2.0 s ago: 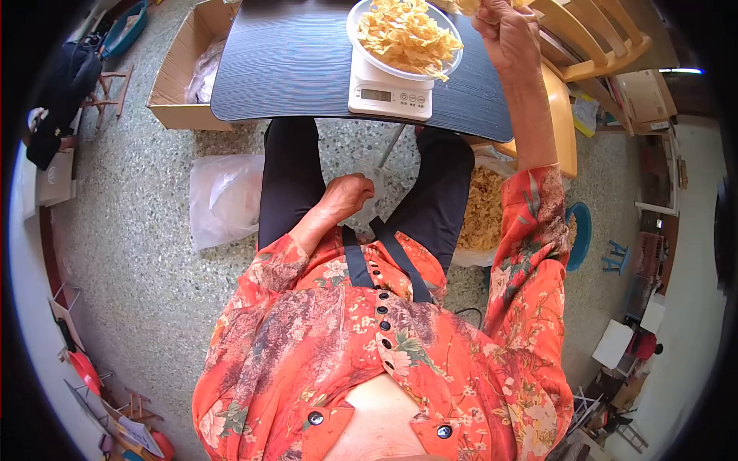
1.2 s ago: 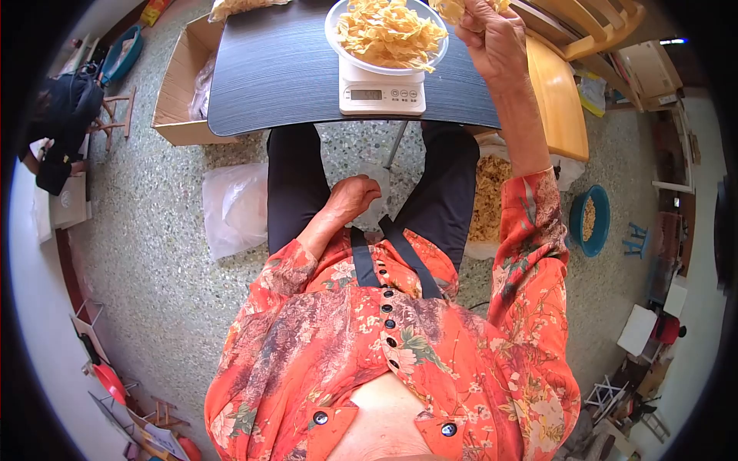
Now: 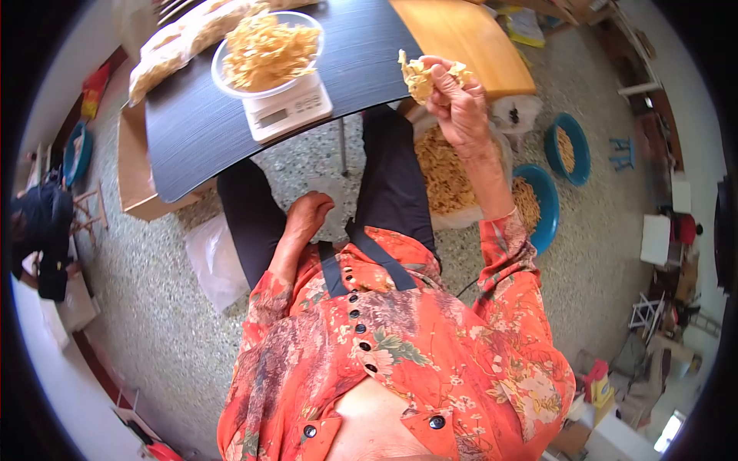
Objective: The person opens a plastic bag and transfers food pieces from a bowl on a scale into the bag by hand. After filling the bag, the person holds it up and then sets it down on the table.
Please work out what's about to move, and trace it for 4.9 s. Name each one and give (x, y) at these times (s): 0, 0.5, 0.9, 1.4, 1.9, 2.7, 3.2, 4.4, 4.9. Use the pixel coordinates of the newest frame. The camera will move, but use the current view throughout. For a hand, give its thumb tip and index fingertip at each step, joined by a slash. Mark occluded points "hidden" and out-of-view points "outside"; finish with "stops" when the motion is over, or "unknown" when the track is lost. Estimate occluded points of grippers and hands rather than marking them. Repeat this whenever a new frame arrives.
small clear plastic bag: (330, 205) (332, 204) (330, 196) (315, 196) (310, 192) (316, 194) (311, 185) (314, 176) (366, 75)
handful of yellow dried food pieces: (424, 77) (479, 141) hidden hidden hidden hidden hidden hidden hidden
left hand: (331, 206)/(331, 203) (334, 205)/(333, 202) (332, 201)/(333, 199) (313, 221)/(315, 217) (307, 206)/(305, 202) (302, 207)/(305, 201) (316, 213)/(314, 202) (315, 199)/(310, 197) (271, 171)/(265, 155)
right hand: (435, 66)/(425, 61) (488, 144)/(489, 137) (428, 171)/(426, 156) (334, 217)/(330, 205) (326, 194)/(320, 188) (331, 201)/(338, 197) (331, 204)/(327, 201) (327, 204)/(326, 196) (407, 81)/(400, 73)

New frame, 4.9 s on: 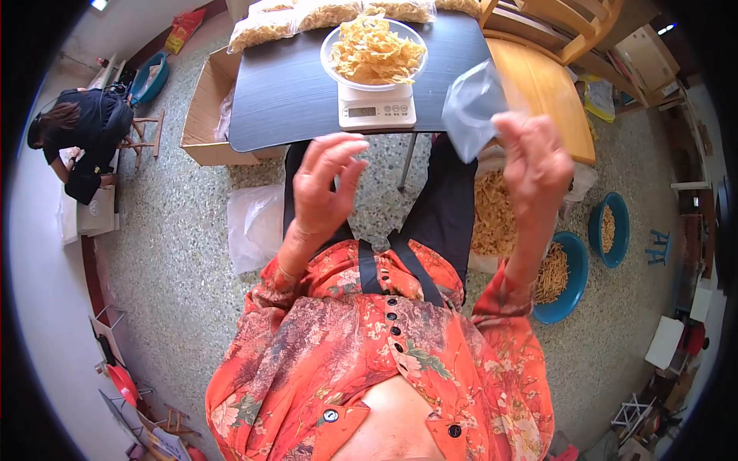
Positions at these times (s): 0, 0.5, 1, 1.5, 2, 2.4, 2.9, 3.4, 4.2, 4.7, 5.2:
small clear plastic bag: (473, 109) (462, 76) (460, 89) (456, 100) (462, 81) (459, 74) (455, 75) stops
left hand: (361, 162)/(364, 145) (329, 153)/(330, 141) (434, 100)/(457, 75) (437, 111)/(428, 103) (376, 9)/(381, 3) (361, 14)/(352, 0) (359, 15)/(359, 5) (353, 3)/outside (374, 9)/(375, 9) stops
right hand: (503, 126)/(501, 118) (483, 71)/(486, 67) (470, 90)/(467, 82) (477, 113)/(476, 107) (470, 95)/(474, 91) (465, 89)/(468, 82) (461, 92)/(467, 84) (459, 94)/(465, 88) (461, 97)/(465, 92) stops

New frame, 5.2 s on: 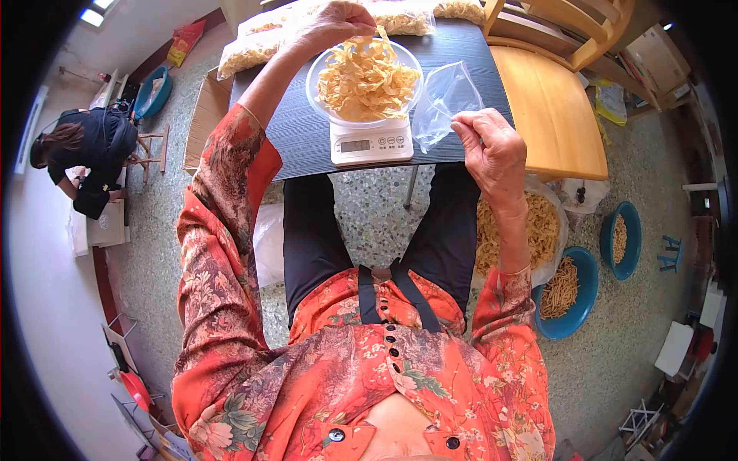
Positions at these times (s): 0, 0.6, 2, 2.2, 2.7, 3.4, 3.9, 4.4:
small clear plastic bag: (445, 104) (451, 105) (470, 104) (471, 105) (466, 102) (457, 102) stops
pinch of yellow dried food pieces: (376, 37) (349, 16) (461, 119) (459, 119) (454, 120) stops
left hand: (371, 31)/(367, 31) (338, 6)/(342, 4) (425, 69)/(435, 63) (375, 64)/(378, 53) (363, 73)/(368, 56) (383, 83)/(389, 68) (371, 52)/(370, 46) (374, 65)/(379, 46)
right hand: (454, 126)/(460, 120) (460, 121)/(465, 116) (468, 118)/(475, 112) (468, 118)/(476, 116) (459, 119)/(467, 112) (450, 123)/(456, 116) (450, 123)/(458, 117) (447, 124)/(452, 116)

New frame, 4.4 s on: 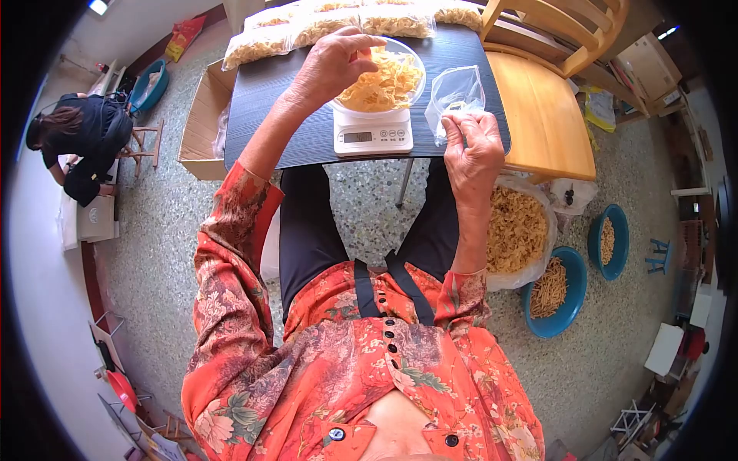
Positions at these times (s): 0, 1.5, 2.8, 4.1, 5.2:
pinch of yellow dried food pieces: hidden hidden (383, 70) outside (452, 111)
left hand: (376, 61)/(382, 43) (448, 107)/(454, 105) (387, 55)/(387, 51) outside (453, 100)/(466, 87)

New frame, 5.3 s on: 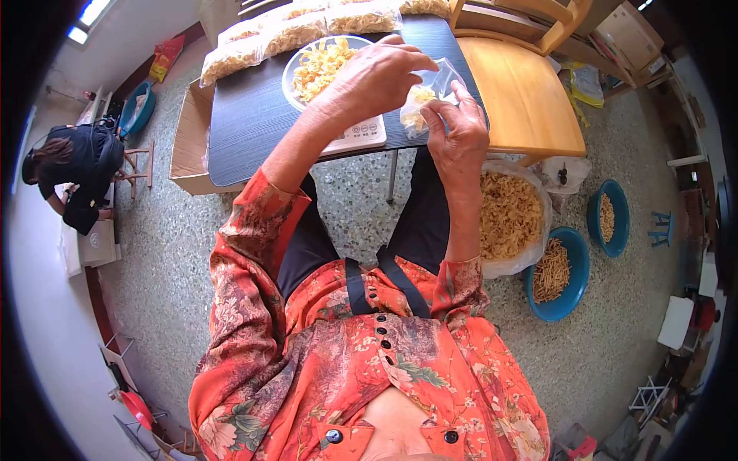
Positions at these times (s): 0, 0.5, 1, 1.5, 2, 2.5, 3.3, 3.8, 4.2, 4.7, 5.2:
small clear plastic bag: (429, 99) (430, 104) (416, 98) stops
pinch of yellow dried food pieces: hidden hidden hidden hidden (340, 51) (336, 42) (406, 63) hidden hidden hidden hidden
pinch of yellow dried food pieces: hidden hidden hidden hidden hidden hidden hidden hidden hidden (339, 52) (315, 41)
left hand: (420, 85)/(433, 71) (413, 94)/(407, 93) (366, 54)/(370, 43) (342, 78)/(354, 58) (340, 73)/(340, 64) (330, 44)/(328, 39) (397, 62)/(398, 53) (359, 35)/(359, 29) (321, 70)/(331, 56) (332, 65)/(328, 65) (312, 34)/(313, 32)
right hand: (426, 111)/(431, 103) (438, 93)/(443, 87) (428, 93)/(433, 85) (422, 100)/(428, 91) (418, 103)/(425, 94) (417, 102)/(424, 94) (412, 100)/(419, 93) (420, 107)/(428, 99) stops

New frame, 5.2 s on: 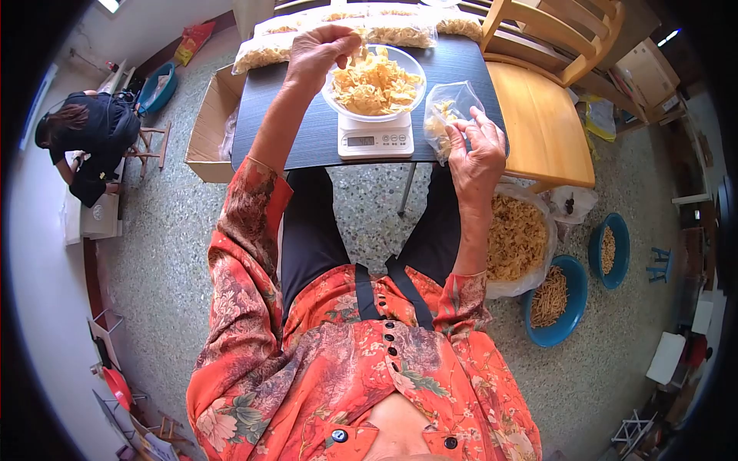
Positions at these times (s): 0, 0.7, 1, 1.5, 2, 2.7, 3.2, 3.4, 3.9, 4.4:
pinch of yellow dried food pieces: (359, 46) (439, 63) (446, 112) hidden hidden hidden hidden hidden hidden hidden
pinch of yellow dried food pieces: hidden hidden hidden hidden (383, 69) (367, 39) (451, 85) hidden hidden hidden
left hand: (357, 39)/(357, 37) (431, 47)/(435, 44) (441, 78)/(454, 67) (377, 73)/(386, 59) (379, 69)/(384, 60) (348, 30)/(347, 28) (453, 88)/(454, 70) (461, 102)/(467, 89) (461, 80)/(462, 74) (448, 123)/(465, 107)
right hand: (450, 129)/(458, 123) (447, 124)/(454, 118) (452, 127)/(459, 122) (451, 128)/(460, 123) (449, 130)/(456, 123) (450, 129)/(457, 122) (447, 124)/(454, 117) (451, 126)/(458, 119) (461, 112)/(468, 108) (476, 100)/(478, 96)

